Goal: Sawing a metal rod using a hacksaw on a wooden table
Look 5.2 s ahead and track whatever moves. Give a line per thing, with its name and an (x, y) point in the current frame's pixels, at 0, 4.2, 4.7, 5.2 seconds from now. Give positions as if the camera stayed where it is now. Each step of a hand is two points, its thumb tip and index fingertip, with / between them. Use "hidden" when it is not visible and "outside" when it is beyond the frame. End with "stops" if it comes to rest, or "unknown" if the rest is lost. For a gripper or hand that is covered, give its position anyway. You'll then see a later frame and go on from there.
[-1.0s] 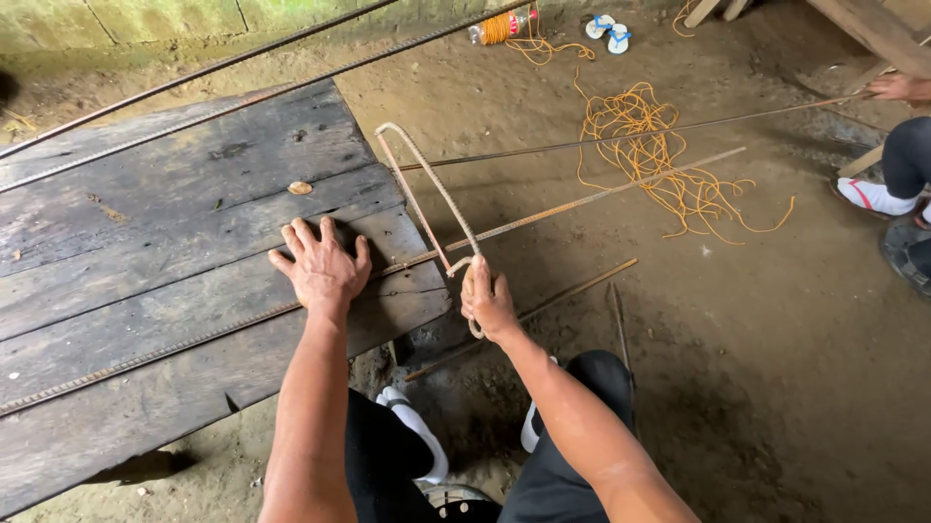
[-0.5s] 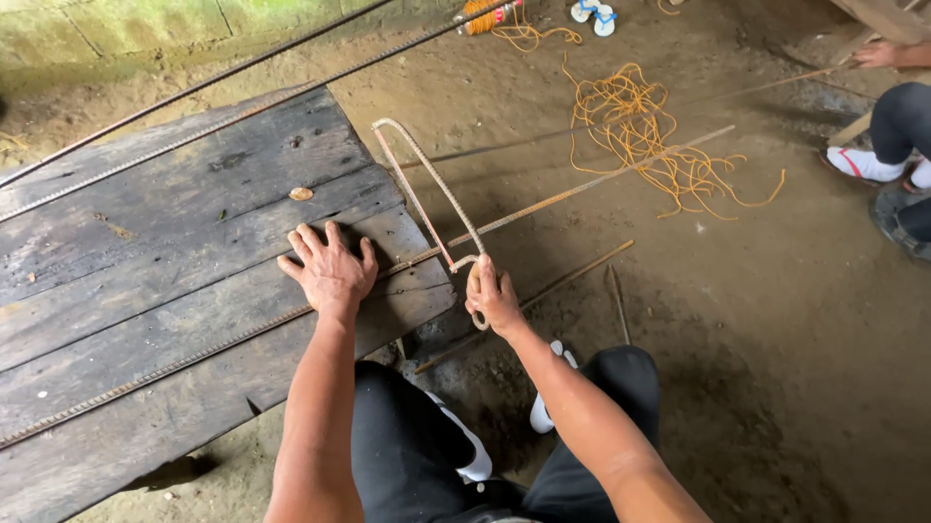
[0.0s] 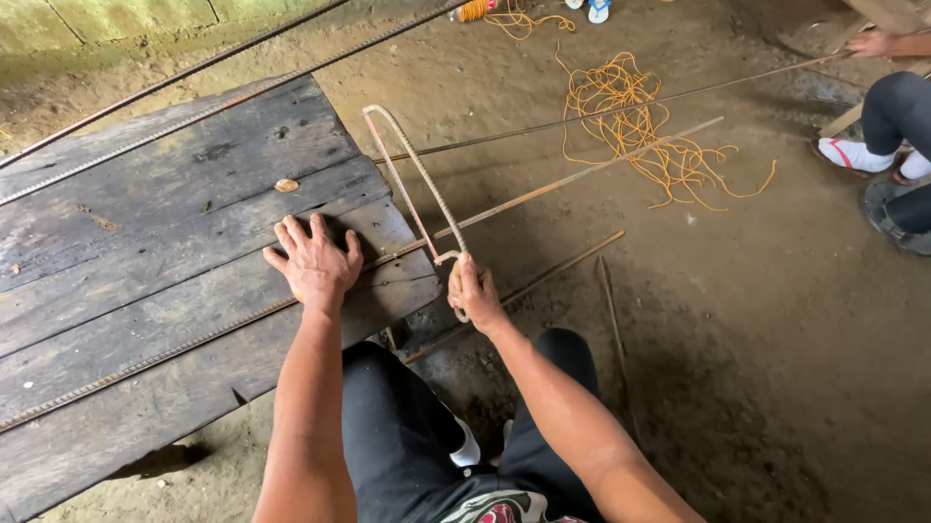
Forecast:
hacksaw with bent rebar frame: (420, 196) (463, 248) (504, 301) (495, 291)
right hand: (469, 253)/(464, 293) (525, 334)/(502, 322) (575, 382)/(566, 387) (564, 370)/(554, 382)

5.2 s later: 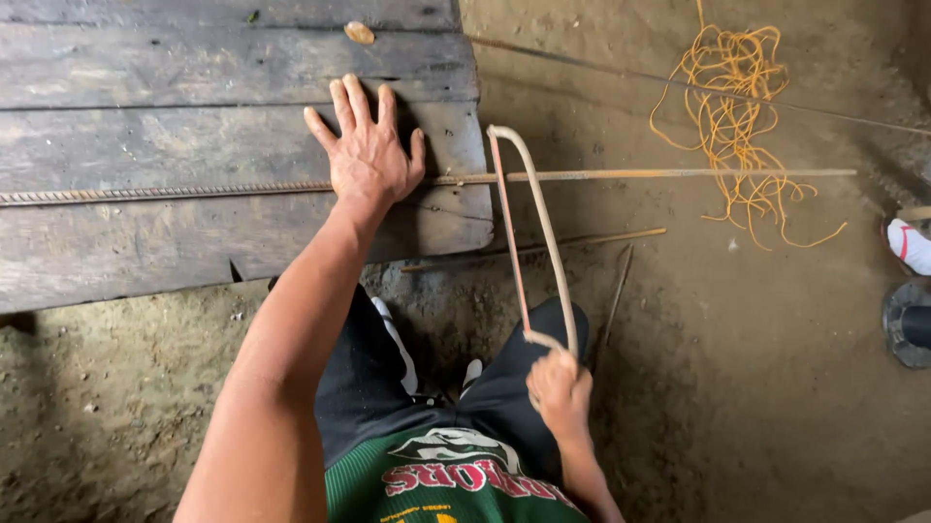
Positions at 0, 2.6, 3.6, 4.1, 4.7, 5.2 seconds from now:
hacksaw with bent rebar frame: (534, 247) (515, 194) (519, 260) (521, 277) (508, 121) (516, 205)
right hand: (568, 354)/(553, 360) (537, 310)/(515, 291) (536, 364)/(536, 380) (541, 381)/(539, 389) (516, 278)/(505, 306) (548, 321)/(531, 313)

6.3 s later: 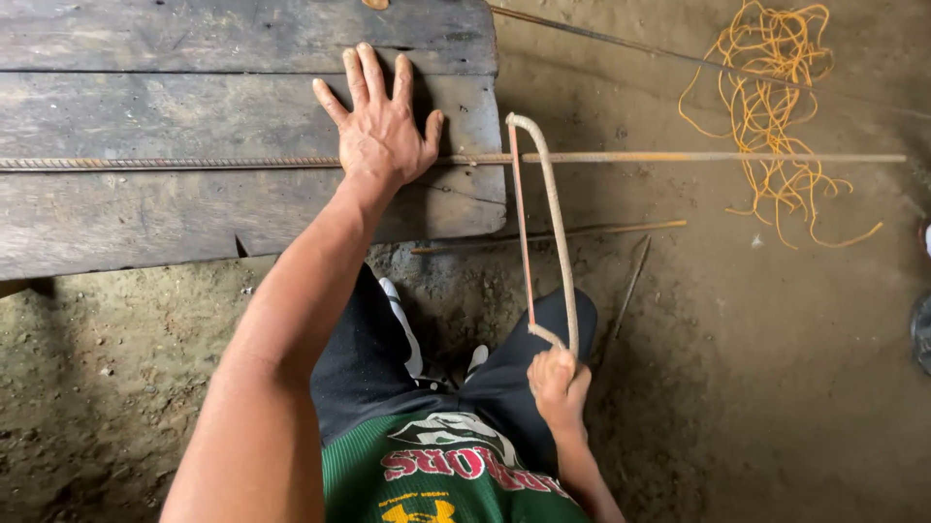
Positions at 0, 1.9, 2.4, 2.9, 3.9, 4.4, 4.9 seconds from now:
hacksaw with bent rebar frame: (543, 240) (548, 178) (537, 108) (536, 97) (526, 82) (529, 183) (533, 247)
right hand: (570, 352)/(544, 337) (553, 307)/(548, 300) (577, 231)/(560, 245) (578, 183)/(556, 224) (552, 189)/(528, 209) (546, 279)/(519, 305) (546, 347)/(544, 362)

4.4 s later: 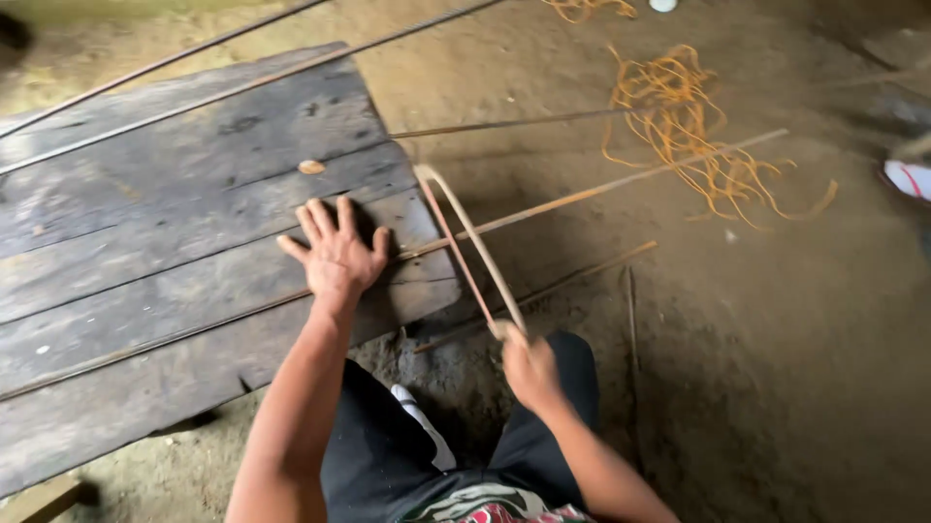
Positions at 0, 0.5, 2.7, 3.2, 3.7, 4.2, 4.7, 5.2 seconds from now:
hacksaw with bent rebar frame: (471, 254) (497, 305) (457, 204) (457, 197) (470, 214) (481, 251) (467, 203) (459, 175)
right hand: (513, 328)/(501, 360) (540, 390)/(544, 406) (522, 312)/(504, 307) (524, 302)/(509, 305) (523, 332)/(502, 320) (534, 353)/(505, 334) (528, 311)/(508, 309) (511, 286)/(507, 292)

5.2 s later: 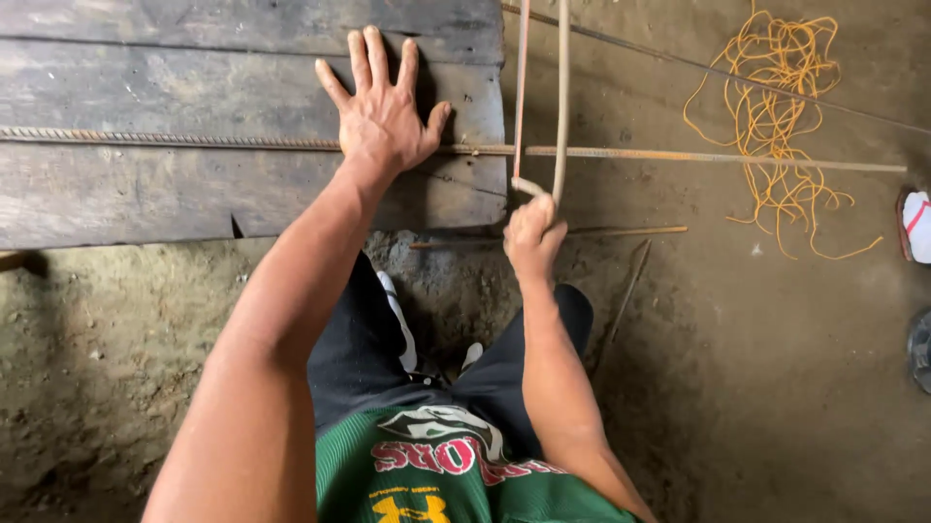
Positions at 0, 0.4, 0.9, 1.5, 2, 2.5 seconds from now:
hacksaw with bent rebar frame: (543, 80) (538, 171) (538, 87) (540, 92) (529, 61) (523, 89)
left hand: (448, 109)/(409, 44) (445, 111)/(405, 51) (449, 108)/(409, 47) (448, 108)/(409, 48) (440, 100)/(395, 36) (434, 78)/(399, 57)
right hand: (547, 227)/(540, 232) (554, 299)/(532, 290) (561, 223)/(548, 240) (563, 226)/(539, 233) (576, 167)/(550, 198) (569, 172)/(532, 216)

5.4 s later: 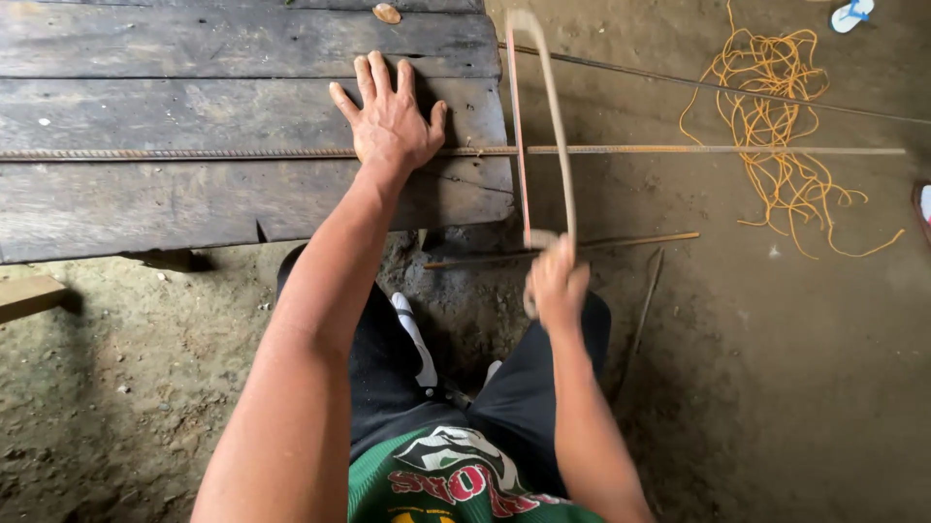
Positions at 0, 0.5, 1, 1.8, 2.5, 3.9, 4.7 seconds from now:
hacksaw with bent rebar frame: (541, 138) (540, 95) (546, 108) (538, 90) (548, 130) (550, 239) (539, 94)
right hand: (573, 261)/(560, 269) (557, 219)/(554, 230) (562, 253)/(559, 255) (575, 211)/(568, 212) (587, 250)/(567, 267) (574, 333)/(578, 339) (556, 209)/(546, 236)

